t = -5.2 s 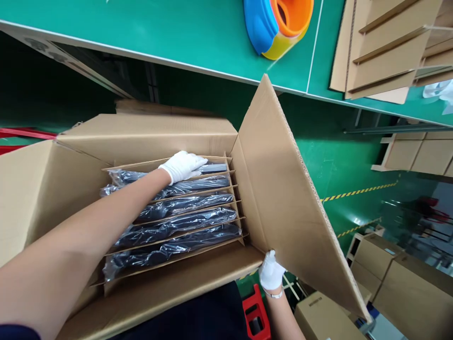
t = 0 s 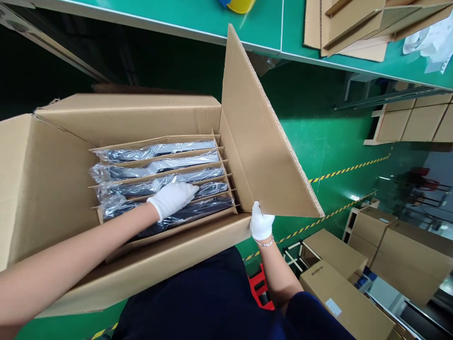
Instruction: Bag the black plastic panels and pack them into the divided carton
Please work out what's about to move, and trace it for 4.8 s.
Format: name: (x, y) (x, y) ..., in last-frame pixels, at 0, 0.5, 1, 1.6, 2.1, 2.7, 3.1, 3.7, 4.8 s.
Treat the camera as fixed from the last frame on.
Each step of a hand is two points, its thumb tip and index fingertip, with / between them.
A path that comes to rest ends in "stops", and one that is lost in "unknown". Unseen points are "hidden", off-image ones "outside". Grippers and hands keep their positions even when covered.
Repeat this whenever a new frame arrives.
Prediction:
open cardboard carton: (149, 194) (147, 191) (147, 194) (148, 189) (149, 190) (150, 184) stops
left hand: (191, 193)/(194, 191) (190, 193)/(191, 190) (191, 187)/(192, 183) (201, 213)/(205, 206) (193, 208)/(201, 205) (202, 211)/(204, 201) (204, 210)/(209, 202) (202, 209)/(208, 203) (200, 187)/(202, 180)
right hand: (253, 202)/(260, 191) (252, 203)/(254, 194) (251, 198)/(248, 198) (252, 196)/(255, 190) (253, 191)/(251, 190) (251, 190)/(251, 186) stops

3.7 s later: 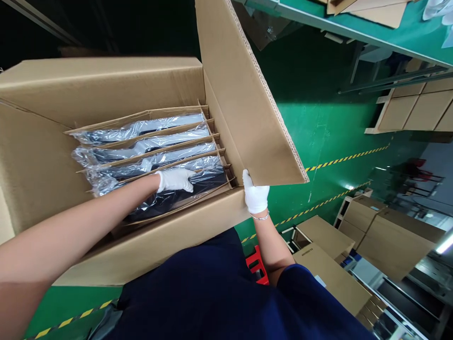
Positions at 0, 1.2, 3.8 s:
open cardboard carton: (136, 162) (134, 162) (145, 177)
left hand: (192, 192)/(200, 187) (190, 170)/(193, 163) unknown
right hand: (242, 172)/(242, 170) (243, 173)/(245, 170) (249, 178)/(252, 170)

